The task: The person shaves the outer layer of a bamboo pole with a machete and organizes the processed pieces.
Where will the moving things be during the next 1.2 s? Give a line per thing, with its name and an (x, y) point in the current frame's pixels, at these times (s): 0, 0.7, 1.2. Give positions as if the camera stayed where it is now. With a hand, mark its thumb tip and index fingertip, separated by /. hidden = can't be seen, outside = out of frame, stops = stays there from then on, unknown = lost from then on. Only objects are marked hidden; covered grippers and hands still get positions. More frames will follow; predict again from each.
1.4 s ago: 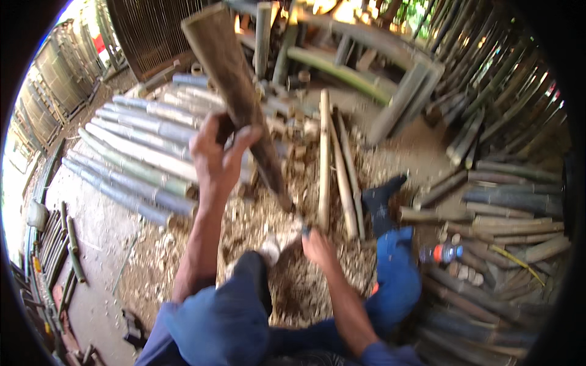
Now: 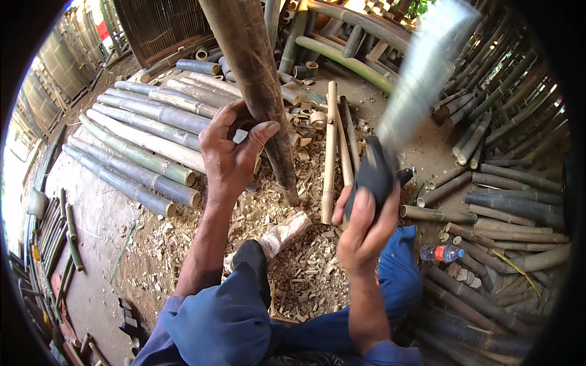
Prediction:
dark brown bamboo pole: (262, 99) (243, 114) (204, 148)
machete with black handle: (401, 114) (300, 197) (318, 218)
left hand: (283, 120)/(267, 101) (248, 133)/(238, 116) (233, 159)/(207, 148)
right hand: (354, 195)/(354, 186) (312, 233)/(320, 226) (319, 246)/(328, 241)

